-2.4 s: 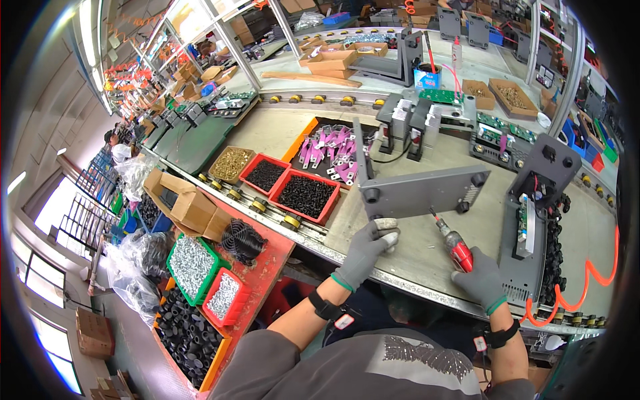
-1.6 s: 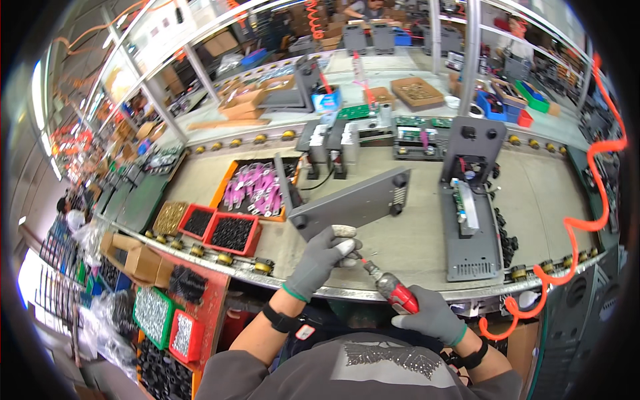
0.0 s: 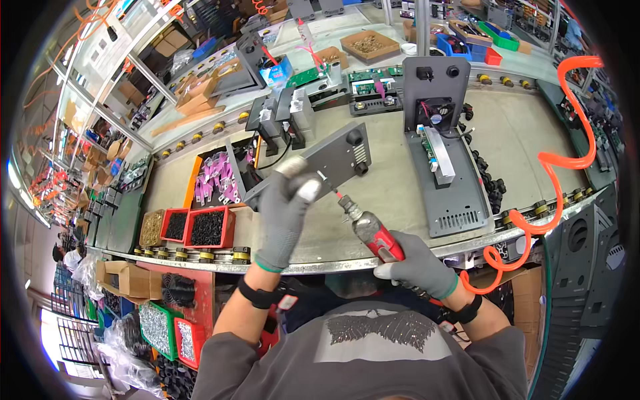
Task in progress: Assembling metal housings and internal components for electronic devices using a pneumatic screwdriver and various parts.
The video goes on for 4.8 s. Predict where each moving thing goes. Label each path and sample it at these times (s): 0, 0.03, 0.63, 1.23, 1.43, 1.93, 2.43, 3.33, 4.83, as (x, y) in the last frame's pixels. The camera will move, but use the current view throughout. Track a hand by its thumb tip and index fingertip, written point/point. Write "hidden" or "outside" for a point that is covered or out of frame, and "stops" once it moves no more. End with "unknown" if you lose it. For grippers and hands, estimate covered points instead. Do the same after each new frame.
red and silver pneumatic screwdriver: (378, 238) (382, 236) (443, 226) (433, 230) (426, 232) (407, 254) (392, 247) (388, 246) (385, 247)
grey L-shaped metal housing: (318, 168) (318, 168) (318, 168) (318, 168) (318, 168) (318, 168) (318, 168) (318, 180) (320, 181)
green circuit board with heatsink: (322, 86) (322, 86) (322, 86) (371, 82) (345, 60) (299, 140) (309, 162) (306, 157) (307, 156)
left hand: (310, 181)/(299, 161) (308, 179)/(291, 156) (321, 127)/(314, 108) (373, 87)/(369, 72) (352, 54)/(345, 55) (303, 138)/(297, 121) (307, 172)/(308, 154) (303, 170)/(309, 153) (307, 167)/(312, 155)
right hand: (378, 272)/(378, 252) (379, 270)/(380, 249) (437, 261)/(440, 242) (427, 258)/(434, 237) (422, 262)/(429, 242) (403, 285)/(405, 269) (387, 274)/(391, 270) (382, 274)/(388, 271) (379, 277)/(384, 273)

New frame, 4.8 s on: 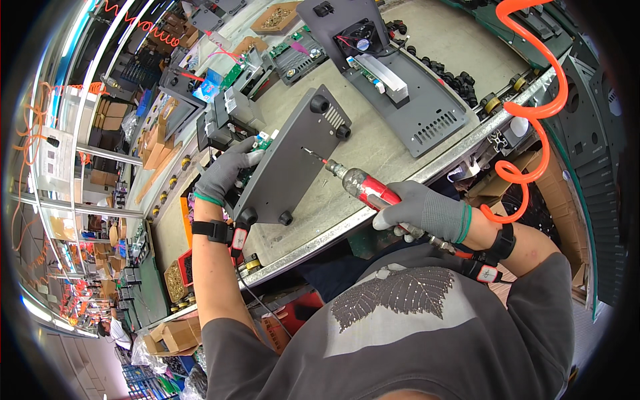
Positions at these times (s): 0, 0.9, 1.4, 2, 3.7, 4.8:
red and silver pneumatic screwdriver: (370, 191) (363, 190) (382, 189) (391, 191) (378, 218) (367, 213)
grey L-shaped metal housing: (290, 160) (290, 160) (291, 164) (291, 164) (291, 164) (294, 138)
green circuit board with heatsink: (262, 144) (261, 145) (257, 160) (257, 160) (257, 160) (261, 137)
left hand: (263, 153)/(266, 141) (263, 154)/(262, 139) (241, 153)/(232, 133) (334, 182)/(329, 170) (302, 191)/(306, 185) (241, 156)/(233, 148)
right hand: (377, 224)/(384, 217) (366, 223)/(376, 221) (391, 222)/(397, 216) (407, 224)/(403, 209) (394, 248)/(388, 228) (380, 244)/(380, 230)

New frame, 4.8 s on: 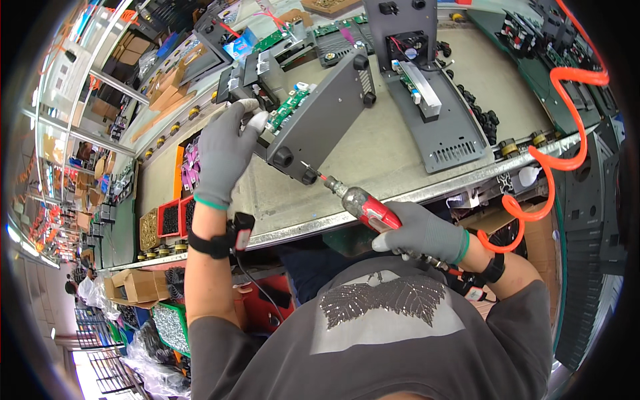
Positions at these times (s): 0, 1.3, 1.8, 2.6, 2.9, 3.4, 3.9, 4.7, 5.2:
red and silver pneumatic screwdriver: (371, 211) (362, 194) (364, 192) (522, 202) (500, 201) stops
grey L-shaped metal housing: (320, 118) (318, 118) (321, 116) (307, 95) (336, 133) (325, 135) (331, 136) (336, 124) (333, 123)
green circuit board with heatsink: (288, 107) (287, 106) (295, 100) (286, 50) (318, 125) (303, 125) (305, 122) (314, 113) (313, 114)
white glue bottle: (527, 177) (527, 177) (527, 177) (527, 177) (527, 177) (527, 177) (549, 184) (462, 18) (448, 5)
left hand: (263, 118)/(256, 109) (262, 131)/(259, 129) (273, 124)/(264, 107) (258, 142)/(236, 123) (302, 158)/(309, 153) (285, 149)/(286, 133) (303, 177)/(289, 151) (309, 164)/(297, 142) (310, 168)/(300, 147)
right hand: (377, 244)/(378, 231) (365, 225)/(371, 214) (373, 228)/(378, 214) (517, 204)/(532, 197) (499, 205)/(504, 193) (517, 214)/(527, 217) (551, 188)/(550, 184) (456, 24)/(464, 16) (438, 6)/(449, 2)

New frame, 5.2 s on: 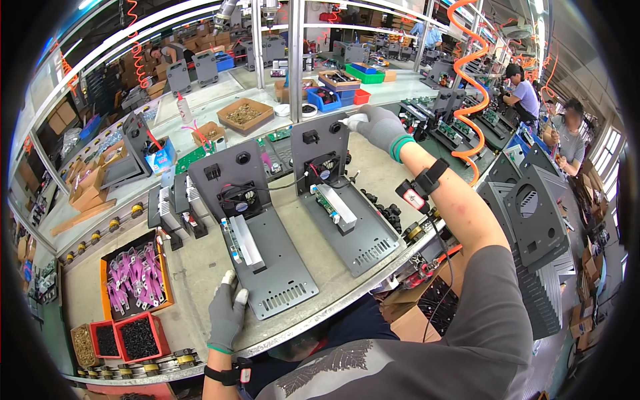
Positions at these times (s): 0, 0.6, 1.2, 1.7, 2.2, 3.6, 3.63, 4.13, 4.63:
grey L-shaped metal housing: (262, 250) (262, 250) (264, 251) (265, 251) (264, 251) (326, 217) stops
green circuit board with heatsink: (243, 243) (242, 243) (242, 242) (244, 243) (243, 244) (314, 202) stops
white glue bottle: (357, 122) (359, 122) (274, 152) (266, 149) (275, 152) hidden hidden hidden hidden
beige conveyor work pallet: (300, 235) (300, 235) (300, 235) (300, 235) (300, 235) (288, 243) (291, 241) (342, 204) (371, 197)
left hand: (244, 291)/(230, 272) (244, 292)/(229, 274) (249, 291)/(234, 273) (251, 290)/(235, 272) (247, 291)/(234, 272) (279, 313)/(271, 305) (288, 307)/(277, 299) (353, 258)/(341, 253) (173, 273)/(179, 273)
right hand: (348, 125)/(357, 117) (350, 120)/(357, 118) (274, 156)/(275, 146) (262, 151)/(269, 143) (273, 157)/(278, 150) (434, 248)/(437, 243) (435, 244)/(438, 239) (398, 298)/(391, 289) (379, 252)/(382, 232)

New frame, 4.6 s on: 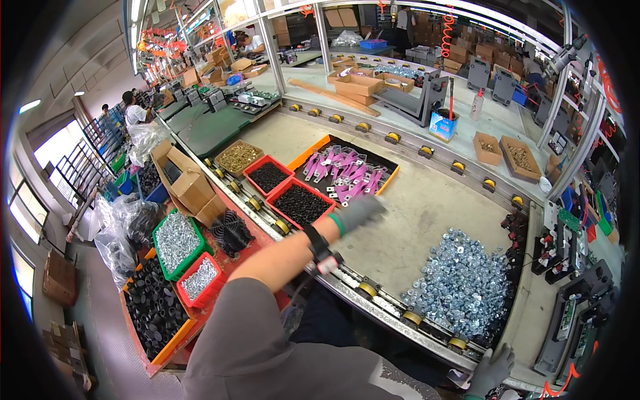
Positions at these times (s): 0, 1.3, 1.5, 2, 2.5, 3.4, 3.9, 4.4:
beige conveyor work pallet: (535, 315) (548, 290) stops
left hand: (384, 204)/(385, 208) (346, 271)/(350, 250) (348, 270)/(353, 251) (351, 268)/(354, 256) (353, 267)/(353, 260) (347, 274)/(346, 265) stops
right hand: (491, 355)/(508, 346) (501, 350)/(508, 347) (502, 349)/(507, 347) (505, 345)/(510, 344) (507, 343)/(511, 343) unknown

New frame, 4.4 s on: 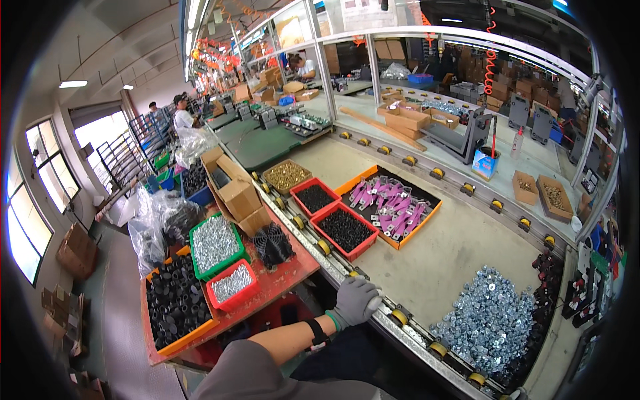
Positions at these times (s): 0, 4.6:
left hand: (379, 300)/(381, 294) (377, 277)/(373, 261)

